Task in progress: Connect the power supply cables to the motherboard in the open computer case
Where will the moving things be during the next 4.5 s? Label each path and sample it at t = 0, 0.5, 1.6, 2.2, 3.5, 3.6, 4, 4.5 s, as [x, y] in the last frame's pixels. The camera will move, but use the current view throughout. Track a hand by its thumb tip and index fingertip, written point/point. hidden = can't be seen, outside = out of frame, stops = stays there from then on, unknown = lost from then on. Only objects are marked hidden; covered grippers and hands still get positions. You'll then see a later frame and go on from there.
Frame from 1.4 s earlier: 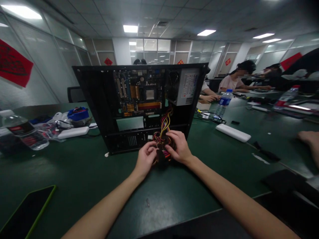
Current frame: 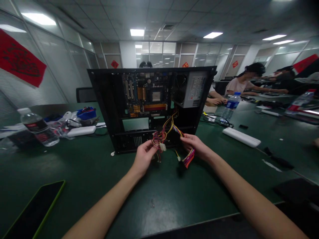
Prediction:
multicolored cable bundle with white connectors: [159, 141] [160, 145] [164, 143] [164, 147] stops
main power cable with wide black connector: [183, 166] hidden [168, 162] stops
left hand: [160, 145]/[161, 144] [161, 149]/[162, 150] [161, 148]/[163, 148] [168, 151]/[164, 151] [162, 151]/[161, 152] [164, 152]/[163, 153] [161, 146]/[161, 151] [161, 147]/[161, 149]
right hand: [178, 138]/[181, 141] [165, 157]/[162, 152] [173, 152]/[169, 143] [168, 154]/[169, 149] [172, 147]/[170, 149] [170, 150]/[168, 152] [167, 159]/[163, 151] [178, 162]/[167, 154]

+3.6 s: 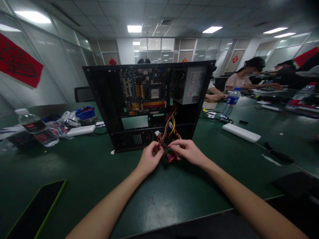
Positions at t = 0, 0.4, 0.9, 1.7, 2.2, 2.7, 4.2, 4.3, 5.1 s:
multicolored cable bundle with white connectors: [162, 143] [161, 144] [162, 144] [159, 144] [157, 142] [160, 140] [163, 137] stops
left hand: [164, 149]/[163, 151] [160, 144]/[160, 148] [160, 145]/[161, 147] [157, 138]/[157, 139] [153, 136]/[154, 137] [159, 136]/[159, 132] [161, 136]/[163, 132] [162, 136]/[163, 133] [158, 134]/[158, 132]
right hand: [169, 147]/[167, 150] [167, 156]/[163, 148] [177, 159]/[167, 151] [161, 143]/[153, 137] [162, 140]/[159, 138] [164, 138]/[163, 141] [163, 135]/[163, 137] [163, 135]/[163, 137] [166, 134]/[164, 138]

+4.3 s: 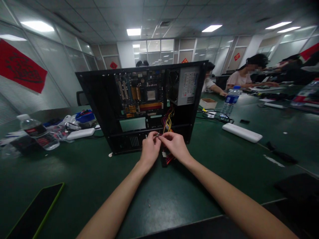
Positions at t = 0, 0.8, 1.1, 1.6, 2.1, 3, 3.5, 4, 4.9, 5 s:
multicolored cable bundle with white connectors: [160, 138] [158, 140] [158, 140] [156, 145] [154, 168] [121, 170] [141, 171] [135, 165] [137, 164] [137, 163]
left hand: [159, 138]/[160, 134] [155, 136]/[155, 134] [158, 135]/[156, 135] [153, 132]/[154, 127] [170, 156]/[170, 144] [134, 164]/[139, 161] [149, 171]/[150, 170] [137, 158]/[139, 157] [140, 154]/[140, 159] [139, 154]/[140, 158]
right hand: [160, 137]/[160, 139] [162, 136]/[161, 140] [163, 140]/[162, 142] [167, 143]/[160, 137] [171, 138]/[165, 137] [163, 150]/[163, 152] [163, 139]/[162, 138] [167, 137]/[166, 137] [152, 160]/[147, 155] [152, 162]/[147, 153]

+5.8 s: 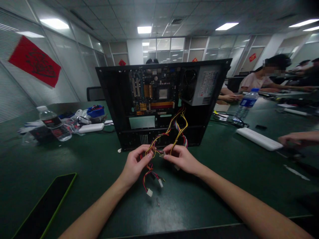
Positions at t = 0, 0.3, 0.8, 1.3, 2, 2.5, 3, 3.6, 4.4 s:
multicolored cable bundle with white connectors: [152, 161] [149, 160] [148, 151] [159, 149] [172, 153] [172, 153] [170, 150] [164, 135] [191, 150]
main power cable with wide black connector: hidden hidden hidden [172, 157] [188, 139] [169, 157] [177, 156] [209, 158] [176, 71]
left hand: [152, 154]/[155, 154] [149, 152]/[151, 155] [140, 147]/[139, 136] [147, 153]/[151, 142] [158, 163]/[159, 142] [156, 164]/[157, 147] [159, 182]/[170, 161] [168, 126]/[168, 134] [170, 103]/[159, 110]
right hand: [163, 158]/[163, 155] [166, 146]/[165, 150] [161, 167]/[155, 163] [184, 152]/[175, 151] [182, 142]/[183, 147] [174, 159]/[169, 160] [180, 167]/[177, 166] [202, 159]/[198, 162] [179, 74]/[161, 96]

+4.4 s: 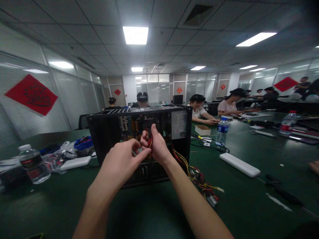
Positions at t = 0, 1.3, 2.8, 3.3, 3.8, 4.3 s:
main power cable with wide black connector: [149, 127] [146, 134] [148, 132] [150, 146] stops
left hand: [149, 146]/[142, 150] [146, 140]/[144, 151] [147, 139]/[148, 146] [145, 149]/[147, 156] [148, 148]/[146, 152] [148, 147]/[146, 149]
right hand: [155, 123]/[144, 137] [146, 131]/[153, 141] [148, 129]/[155, 140] [153, 142]/[156, 146] [152, 143]/[154, 149] [152, 143]/[154, 150]

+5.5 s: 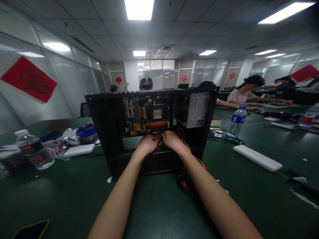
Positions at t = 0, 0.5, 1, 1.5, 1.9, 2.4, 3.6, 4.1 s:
left hand: [158, 140]/[157, 148] [157, 140]/[156, 143] [156, 140]/[154, 142] [157, 139]/[155, 142] [151, 134]/[150, 136] stops

